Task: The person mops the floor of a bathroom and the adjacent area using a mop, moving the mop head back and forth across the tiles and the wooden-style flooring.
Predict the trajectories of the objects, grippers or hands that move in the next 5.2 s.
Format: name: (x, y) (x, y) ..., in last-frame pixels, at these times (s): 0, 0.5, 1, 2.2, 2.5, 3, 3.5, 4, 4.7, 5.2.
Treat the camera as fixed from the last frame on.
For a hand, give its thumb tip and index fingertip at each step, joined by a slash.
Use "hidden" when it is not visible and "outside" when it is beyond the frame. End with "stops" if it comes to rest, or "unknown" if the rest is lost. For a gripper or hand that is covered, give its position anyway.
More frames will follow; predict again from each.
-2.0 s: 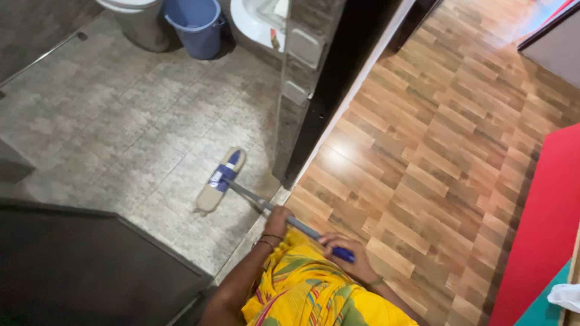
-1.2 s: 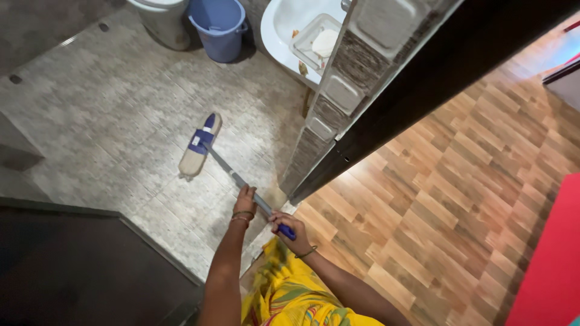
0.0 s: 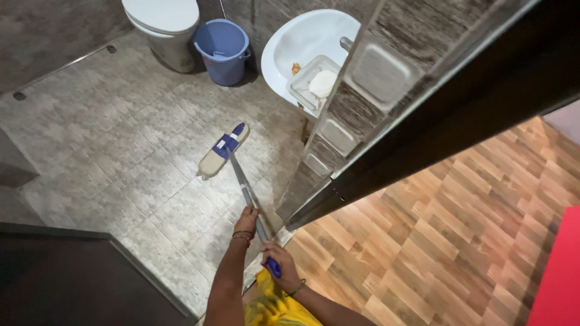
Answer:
flat mop with grey and blue handle: (245, 187) (287, 245) (283, 284) (309, 290) (295, 321) outside (326, 325) outside (298, 322) (236, 297)
left hand: (263, 208)/(263, 196) (309, 269)/(312, 262) (313, 304)/(314, 303) (354, 320)/(355, 312) outside outside/(328, 325) (350, 322)/(351, 318) outside (330, 320)/(330, 319) (268, 291)/(271, 288)
right hand: (265, 263)/(268, 261) outside outside outside outside outside outside outside outside outside

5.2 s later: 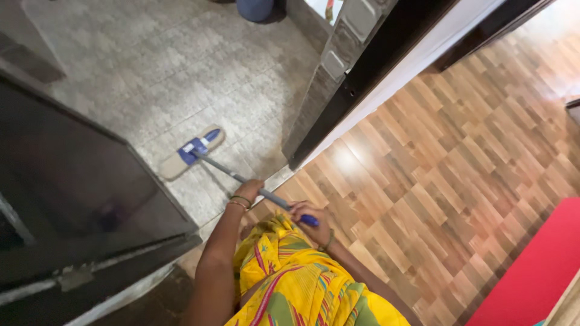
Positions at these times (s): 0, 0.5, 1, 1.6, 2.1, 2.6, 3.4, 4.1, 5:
flat mop with grey and blue handle: (236, 177) (265, 182) (223, 149) (248, 160) (248, 145) (222, 140) (234, 151) (241, 136) (272, 132)
left hand: (263, 188)/(266, 186) (301, 206)/(302, 201) (257, 173)/(260, 168) (286, 185)/(288, 182) (280, 171)/(283, 167) (248, 160)/(257, 155) (267, 176)/(270, 174) (270, 158)/(268, 144) (285, 169)/(287, 164)
right hand: (292, 218)/(297, 216) (337, 240)/(342, 237) (281, 212)/(285, 210) (311, 218)/(315, 212) (314, 184)/(313, 182) (278, 177)/(275, 177) (300, 195)/(296, 196) (287, 187)/(285, 186) (264, 176)/(267, 179)

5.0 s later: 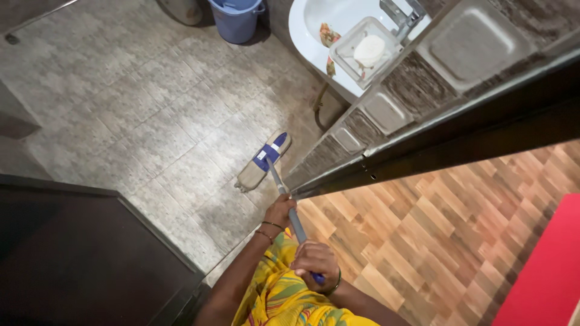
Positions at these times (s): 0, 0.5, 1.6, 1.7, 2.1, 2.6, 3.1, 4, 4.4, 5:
flat mop with grey and blue handle: (281, 187) (275, 167) (255, 152) (254, 146) (261, 145) (277, 179) (257, 115) (273, 217) (245, 166) (261, 203)
left hand: (293, 212)/(295, 208) (289, 185)/(293, 184) (271, 173)/(269, 164) (266, 170)/(273, 158) (278, 171)/(282, 158) (301, 214)/(302, 208) (271, 134)/(274, 134) (300, 244)/(304, 238) (269, 189)/(275, 181) (296, 231)/(299, 229)
right hand: (293, 270)/(295, 268) (315, 262)/(314, 258) (271, 234)/(275, 234) (268, 218)/(272, 219) (285, 210)/(287, 207) (313, 273)/(315, 271) (269, 177)/(272, 176) (334, 303)/(330, 306) (292, 232)/(293, 231) (331, 278)/(329, 280)

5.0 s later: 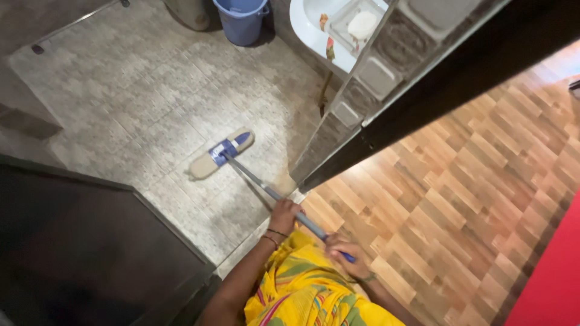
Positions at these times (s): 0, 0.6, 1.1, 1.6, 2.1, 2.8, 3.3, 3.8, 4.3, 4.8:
flat mop with grey and blue handle: (265, 187) (231, 183) (224, 170) (280, 224) (205, 183) (280, 228) (221, 204) (271, 218) (288, 219) (239, 195)
left hand: (298, 215)/(301, 213) (265, 209)/(267, 204) (251, 189)/(254, 184) (326, 251)/(324, 246) (238, 194)/(240, 193) (329, 251)/(330, 249) (252, 216)/(255, 213) (305, 241)/(308, 237) (316, 236)/(318, 233) (256, 204)/(265, 199)
right hand: (330, 252)/(328, 255) (294, 248)/(294, 247) (277, 222)/(278, 221) (387, 290)/(379, 292) (263, 240)/(263, 234) (392, 292)/(387, 300) (275, 257)/(276, 256) (353, 273)/(353, 278) (371, 271)/(367, 276) (287, 236)/(285, 235)

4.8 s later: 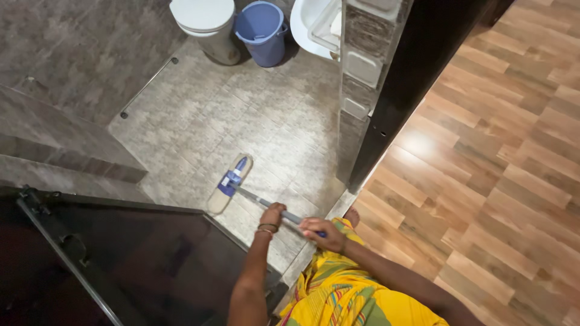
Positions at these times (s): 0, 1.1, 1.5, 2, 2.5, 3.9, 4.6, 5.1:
flat mop with grey and blue handle: (260, 201) (266, 197) (308, 211) (284, 207) (262, 192) (317, 181) (295, 148) (314, 174)
left hand: (282, 209)/(289, 203) (302, 206)/(307, 204) (356, 223)/(358, 220) (328, 222)/(329, 223) (298, 195)/(301, 195) (345, 210)/(349, 200) (318, 170)/(322, 164) (344, 205)/(347, 197)
right hand: (304, 234)/(303, 233) (333, 235)/(333, 237) (406, 252)/(404, 256) (358, 262)/(358, 258) (318, 233)/(316, 231) (354, 244)/(357, 253) (315, 204)/(314, 201) (354, 235)/(354, 241)

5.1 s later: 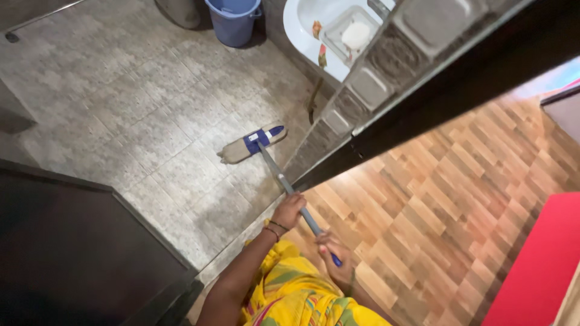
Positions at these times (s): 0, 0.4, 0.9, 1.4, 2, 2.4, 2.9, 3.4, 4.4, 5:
flat mop with grey and blue handle: (281, 177) (281, 219) (246, 174) (271, 211) (280, 226) (265, 228) (314, 271) (249, 234) (309, 295) (280, 263)
left hand: (300, 211)/(305, 204) (317, 255)/(320, 248) (278, 197)/(280, 192) (305, 237)/(310, 231) (323, 245)/(325, 238) (291, 237)/(294, 232) (350, 283)/(351, 278) (283, 242)/(285, 239) (344, 290)/(346, 284) (317, 269)/(319, 266)
right hand: (321, 246)/(320, 251) (363, 306)/(364, 314) (308, 224)/(310, 231) (347, 281)/(347, 287) (380, 278)/(376, 288) (336, 278)/(337, 285) outside (332, 284)/(329, 285) outside (396, 317)/(391, 319)

